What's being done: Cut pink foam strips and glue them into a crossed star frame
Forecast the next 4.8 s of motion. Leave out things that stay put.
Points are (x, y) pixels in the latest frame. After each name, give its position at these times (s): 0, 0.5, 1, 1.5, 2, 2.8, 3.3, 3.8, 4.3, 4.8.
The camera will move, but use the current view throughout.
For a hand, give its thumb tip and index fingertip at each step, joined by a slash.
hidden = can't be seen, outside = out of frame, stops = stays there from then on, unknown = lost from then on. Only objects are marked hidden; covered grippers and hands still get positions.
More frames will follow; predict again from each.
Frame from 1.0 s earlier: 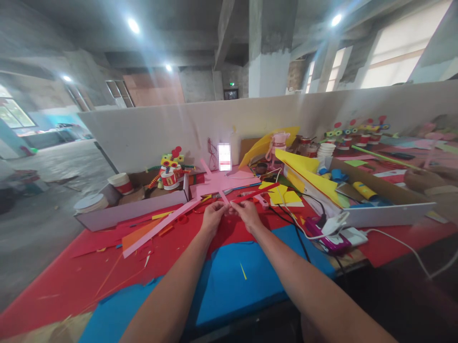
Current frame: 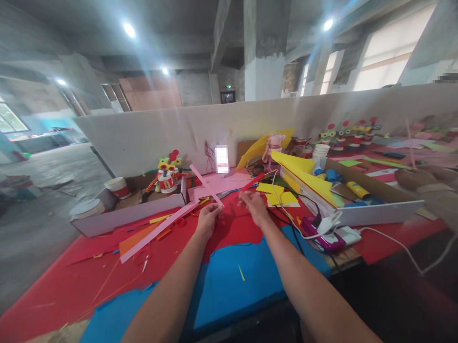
pink foam strip: (207, 187) (213, 190) (212, 190) (209, 190) (209, 190) (206, 187) (207, 186) (214, 183) (211, 185) (216, 183)
red foam strip: (247, 187) (252, 192) (247, 195) (245, 193) (246, 192) (239, 194) (243, 192) (246, 197) (248, 196) (218, 211)
right hand: (242, 192)/(242, 198) (235, 200)/(239, 208) (256, 186)/(259, 193) (271, 177)/(268, 181) (223, 203)/(226, 212) (257, 184)/(255, 194) (227, 199)/(232, 204) (225, 205)/(226, 211) (227, 205)/(230, 206) (225, 206)/(226, 207)

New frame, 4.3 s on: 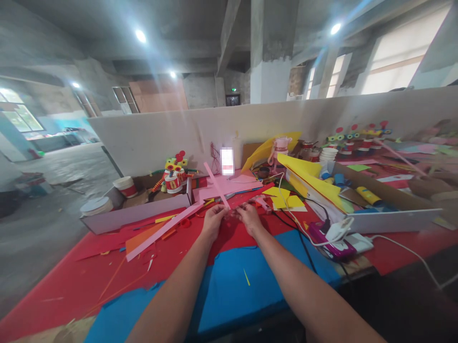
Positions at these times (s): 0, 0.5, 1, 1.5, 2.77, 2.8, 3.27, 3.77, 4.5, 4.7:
pink foam strip: (217, 186) (222, 184) (230, 184) (239, 186) (242, 188) (243, 189) (247, 186) (254, 196) (253, 199) (252, 200)
red foam strip: (253, 198) (223, 212) (203, 213) (204, 204) (207, 198) (207, 198) (211, 191) (218, 183) (217, 187) (212, 188)
right hand: (233, 206)/(236, 208) (230, 207)/(231, 209) (231, 207)/(233, 206) (230, 208)/(233, 209) (228, 210)/(231, 211) (228, 210)/(231, 211) (230, 207)/(233, 209) (230, 207)/(232, 209) (226, 210)/(228, 211) (226, 210)/(228, 212)

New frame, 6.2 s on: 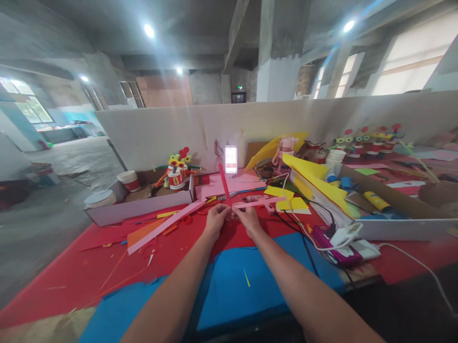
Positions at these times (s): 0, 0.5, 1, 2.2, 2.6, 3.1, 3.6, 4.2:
pink foam strip: (258, 202) (258, 201) (257, 201) (255, 200) (216, 216) (209, 215) (210, 209) (207, 207)
red foam strip: (225, 184) (225, 184) (224, 184) (222, 183) (224, 182) (226, 183) (232, 181) (235, 182)

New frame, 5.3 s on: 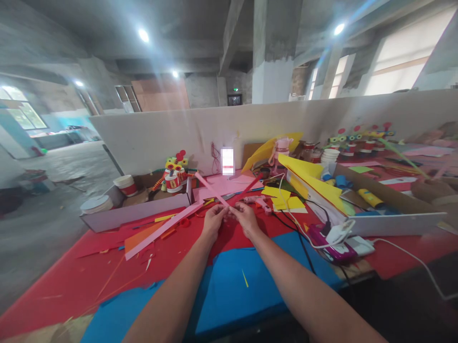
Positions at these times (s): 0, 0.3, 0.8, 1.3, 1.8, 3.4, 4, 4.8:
pink foam strip: (213, 191) (219, 189) (220, 190) (217, 188) (219, 189) (229, 186) (229, 186) (250, 190)
red foam strip: (248, 189) (249, 199) (253, 198) (252, 192) (236, 205) (212, 214) (208, 212) (211, 190)

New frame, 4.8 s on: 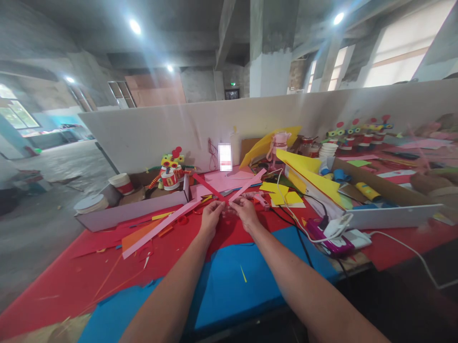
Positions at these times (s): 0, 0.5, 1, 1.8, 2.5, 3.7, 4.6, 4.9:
pink foam strip: (247, 186) (246, 190) (248, 196) (246, 194) (253, 196) (208, 212) (204, 207) (204, 207)
red foam strip: (208, 187) (208, 189) (209, 189) (212, 189) (221, 180) (221, 183) (226, 181) (228, 182)

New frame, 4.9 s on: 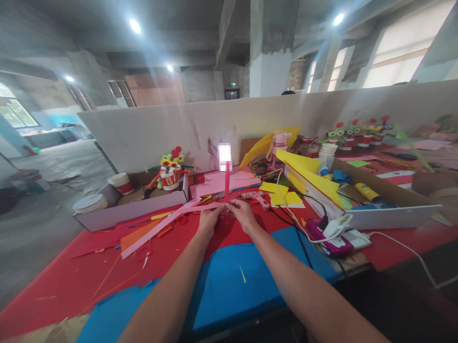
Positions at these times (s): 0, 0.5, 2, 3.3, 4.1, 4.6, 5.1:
pink foam strip: (203, 207) (204, 207) (213, 188) (216, 187) (216, 186) (220, 184) (223, 184)
red foam strip: (228, 182) (229, 182) (245, 196) (248, 196) (224, 206) (213, 213) (209, 208)

